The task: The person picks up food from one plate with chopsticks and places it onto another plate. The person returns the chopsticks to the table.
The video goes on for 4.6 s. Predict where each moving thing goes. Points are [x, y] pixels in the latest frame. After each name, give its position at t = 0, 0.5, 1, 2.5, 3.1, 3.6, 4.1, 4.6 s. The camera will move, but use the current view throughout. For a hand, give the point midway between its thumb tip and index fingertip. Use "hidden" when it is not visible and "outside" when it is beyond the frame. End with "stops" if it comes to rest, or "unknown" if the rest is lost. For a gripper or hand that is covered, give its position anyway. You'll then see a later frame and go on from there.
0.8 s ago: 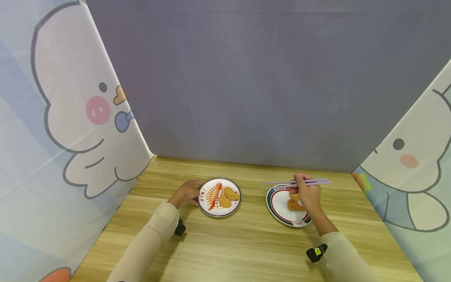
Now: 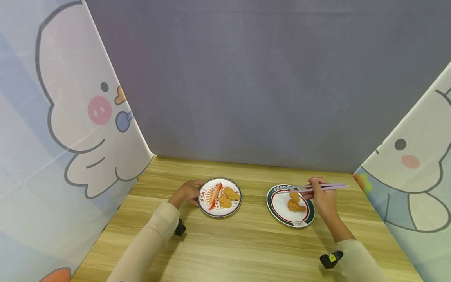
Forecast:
pair of purple chopsticks: [321, 188] [333, 191] [338, 195] [335, 199] [331, 195] [322, 192] [314, 188] [307, 187]
fried chicken drumstick: [295, 206] [295, 206] [295, 206] [295, 205] [290, 199] [282, 196] [276, 193] [269, 189]
right hand: [314, 182] [327, 186] [335, 188] [335, 193] [329, 189] [322, 187] [315, 183] [307, 180]

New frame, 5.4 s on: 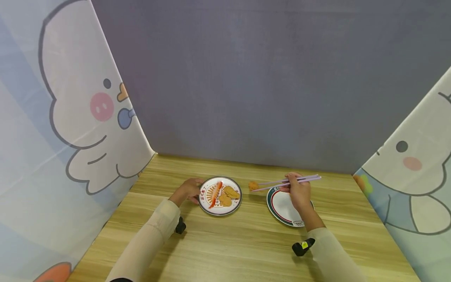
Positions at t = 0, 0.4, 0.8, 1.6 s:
pair of purple chopsticks: [288, 182] [279, 180] [269, 179] [253, 181]
fried chicken drumstick: [254, 186] [246, 184] [238, 184] [222, 186]
right hand: [290, 177] [281, 175] [271, 174] [252, 175]

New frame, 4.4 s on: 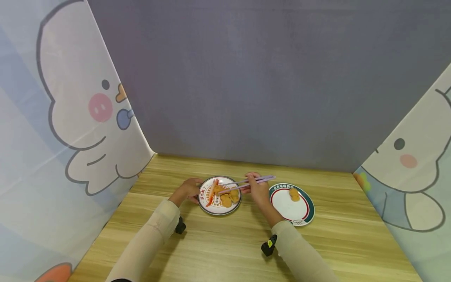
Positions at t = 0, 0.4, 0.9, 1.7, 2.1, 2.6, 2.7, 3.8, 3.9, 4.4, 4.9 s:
pair of purple chopsticks: [248, 183] [255, 182] [268, 181] [296, 185] [311, 187] [324, 190] [329, 190] [329, 195] [327, 195] [322, 194] [323, 192]
right hand: [247, 177] [255, 175] [267, 175] [296, 178] [309, 180] [322, 182] [326, 183] [327, 189] [325, 189] stops

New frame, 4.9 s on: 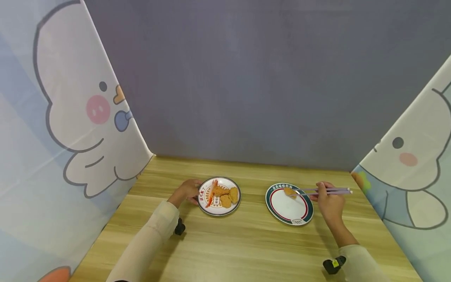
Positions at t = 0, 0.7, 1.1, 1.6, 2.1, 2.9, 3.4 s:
pair of purple chopsticks: [323, 192] [319, 188] [313, 186] [303, 184] [290, 180] [266, 178] [255, 177]
golden chicken nugget: [290, 192] [284, 187] [279, 185] [269, 184] [256, 181] [236, 181] [227, 182]
right hand: [323, 186] [318, 182] [313, 181] [303, 177] [290, 174] [265, 171] [252, 172]

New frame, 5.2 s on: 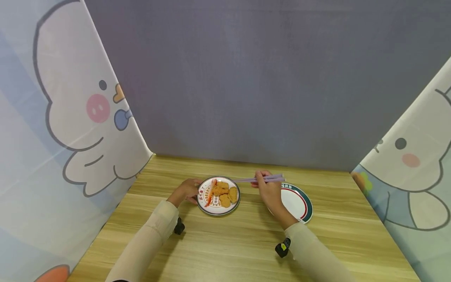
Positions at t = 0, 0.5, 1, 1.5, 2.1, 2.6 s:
pair of purple chopsticks: [259, 179] [264, 187] [262, 202] [259, 219] [256, 227] [251, 230]
right hand: [256, 176] [257, 187] [255, 203] [253, 222] [256, 235] [252, 239]

